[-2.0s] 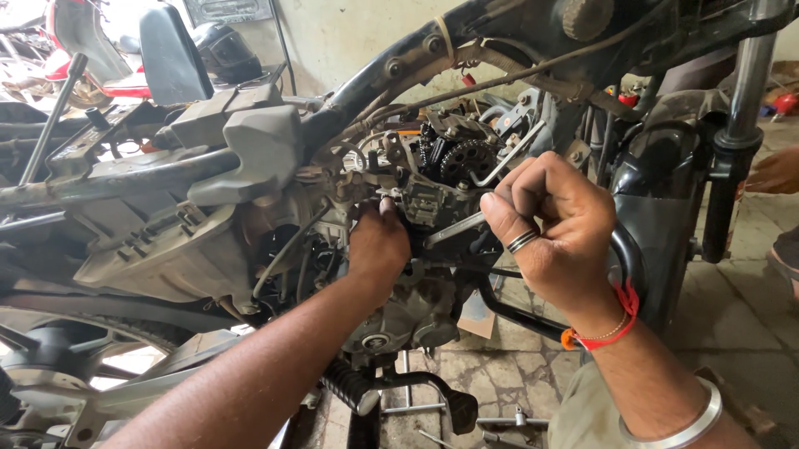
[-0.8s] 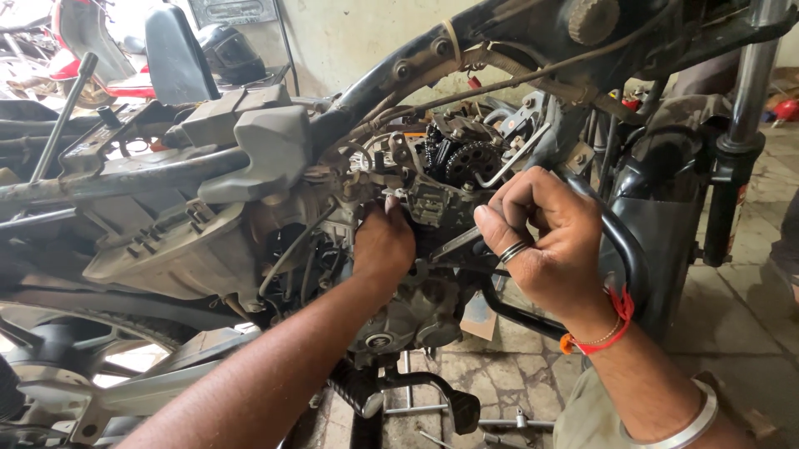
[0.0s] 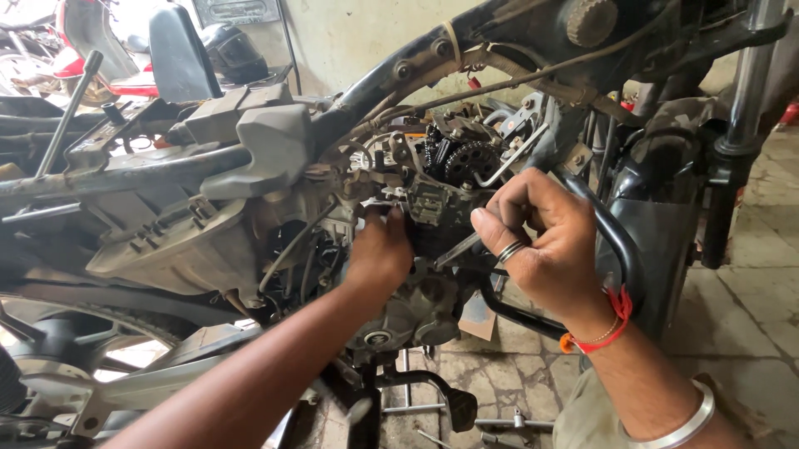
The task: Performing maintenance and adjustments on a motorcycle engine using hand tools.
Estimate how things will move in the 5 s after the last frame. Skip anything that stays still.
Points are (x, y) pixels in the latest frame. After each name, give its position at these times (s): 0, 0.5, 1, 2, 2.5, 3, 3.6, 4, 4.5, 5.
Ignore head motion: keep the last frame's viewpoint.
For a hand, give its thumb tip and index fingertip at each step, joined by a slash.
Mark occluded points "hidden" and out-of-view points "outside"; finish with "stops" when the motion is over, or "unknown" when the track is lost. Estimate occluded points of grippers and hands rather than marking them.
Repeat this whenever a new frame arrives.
slim silver combination spanner: (462, 247) (433, 245) hidden hidden hidden hidden hidden hidden hidden hidden
left hand: (394, 213)/(386, 222) (378, 354)/(379, 353) unknown
right hand: (481, 215)/(507, 224) (477, 259)/(459, 255) (461, 395)/(403, 393) unknown

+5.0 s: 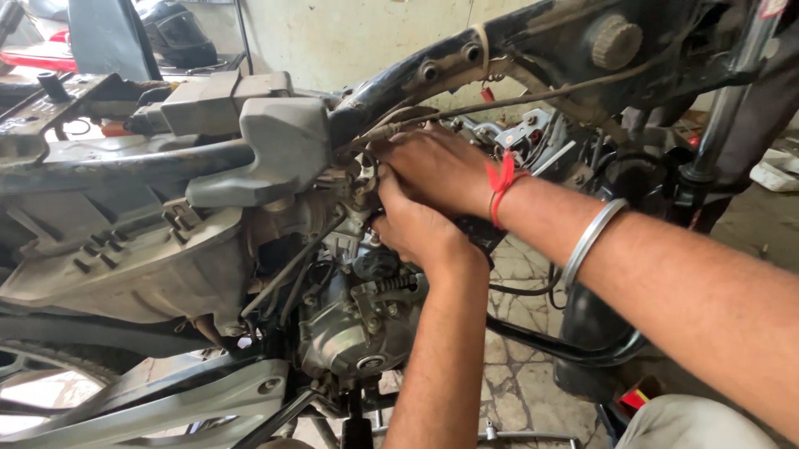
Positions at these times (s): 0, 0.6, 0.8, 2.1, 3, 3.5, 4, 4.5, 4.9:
left hand: (382, 169)/(403, 172) (380, 182)/(403, 158) (380, 184)/(402, 158) (398, 179)/(416, 167) (386, 182)/(404, 169) (380, 184)/(399, 168) (377, 195)/(397, 178) (383, 241)/(416, 245) (348, 281)/(353, 303)
right hand: (389, 180)/(379, 162) (393, 199)/(383, 158) (393, 191)/(378, 158) (398, 191)/(378, 150) (392, 189)/(375, 152) (395, 194)/(376, 152) (399, 203)/(379, 167) (459, 395)/(481, 377) outside

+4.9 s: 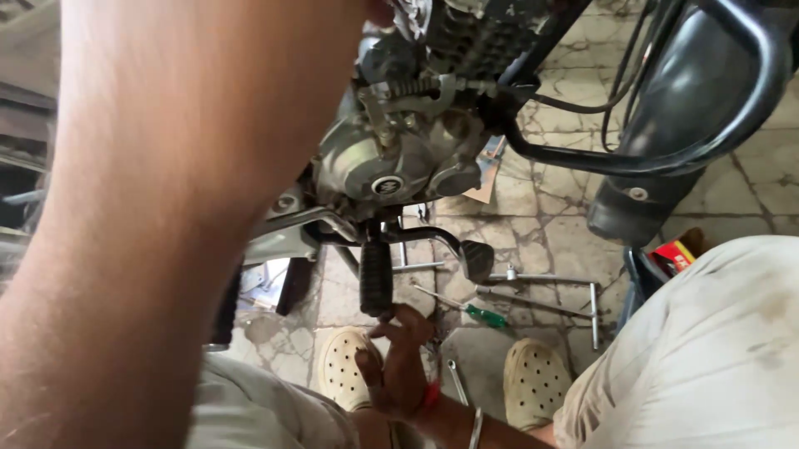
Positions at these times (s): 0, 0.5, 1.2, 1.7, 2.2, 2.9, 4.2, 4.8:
steel ring spanner: hidden hidden (400, 316) (466, 304) (498, 298) hidden hidden hidden
left hand: outside/(342, 11) (250, 71)/(279, 100) (327, 118)/(298, 168) (436, 189)/(374, 183) (507, 185)/(445, 175) (432, 96)/(383, 95) unknown
right hand: (358, 361)/(369, 336) (377, 297)/(385, 292) (398, 311)/(405, 304) (462, 298)/(475, 300) (531, 332)/(527, 304) (518, 216)/(538, 202) (406, 277)/(414, 268) (369, 257)/(366, 244)

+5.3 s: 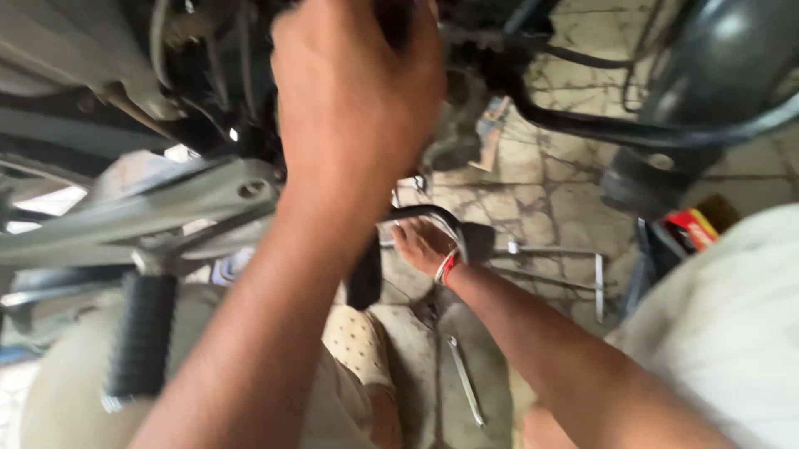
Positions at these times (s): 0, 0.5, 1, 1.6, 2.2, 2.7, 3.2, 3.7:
steel ring spanner: hidden hidden (544, 363) (484, 359) (521, 357) (582, 336) (537, 376) (446, 325)
left hand: outside/(384, 26) outside outside outside outside outside outside outside
right hand: (406, 242)/(400, 235) (458, 285)/(454, 279) (537, 373)/(518, 341) (495, 360)/(473, 341) (524, 339)/(493, 316) (544, 288)/(535, 248) (497, 343)/(500, 338) (439, 333)/(450, 329)

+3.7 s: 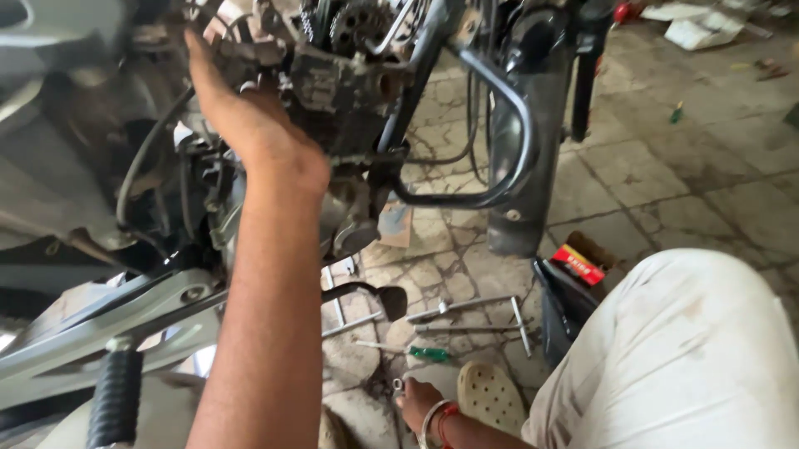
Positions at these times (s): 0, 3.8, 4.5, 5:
steel ring spanner: (399, 392) outside outside hidden
metal jaw puller with threaded rod: hidden (591, 98) (494, 18) outside
left hand: (188, 48)/(211, 28) (622, 138)/(569, 123) (510, 77)/(485, 78) (521, 40)/(475, 45)
right hand: (398, 402)/(409, 396) outside (527, 0)/(460, 45) outside

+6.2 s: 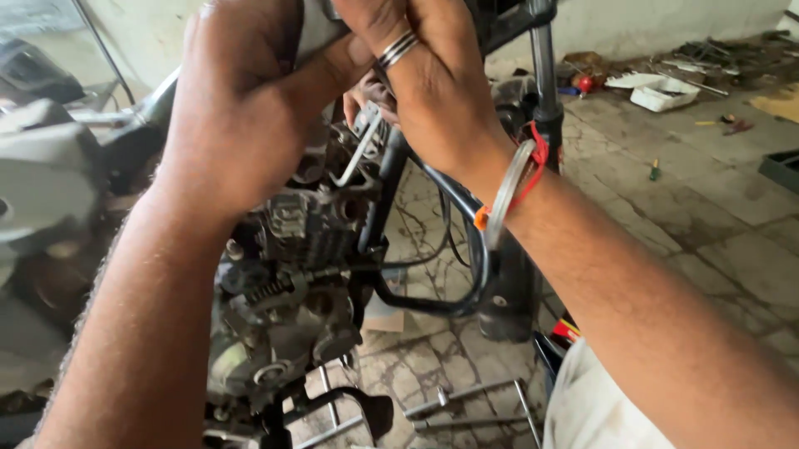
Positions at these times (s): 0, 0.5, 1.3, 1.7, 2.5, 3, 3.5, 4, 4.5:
metal jaw puller with threaded rod: (327, 25) outside (334, 69) (339, 62) (346, 75) (354, 79) (355, 77) (357, 74) (341, 95)
left hand: (378, 37)/(327, 45) (354, 34)/(334, 33) (342, 117)/(319, 96) (315, 152)/(297, 111) (328, 189)/(300, 157) (327, 187)/(282, 165) (327, 183)/(306, 170) (327, 186)/(273, 162) (322, 196)/(295, 197)
right hand: (358, 0)/(348, 38) outside (341, 72)/(324, 45) (348, 68)/(329, 32) (359, 81)/(337, 55) (371, 89)/(349, 65) (367, 82)/(351, 64) (373, 82)/(356, 67) (368, 89)/(352, 78)

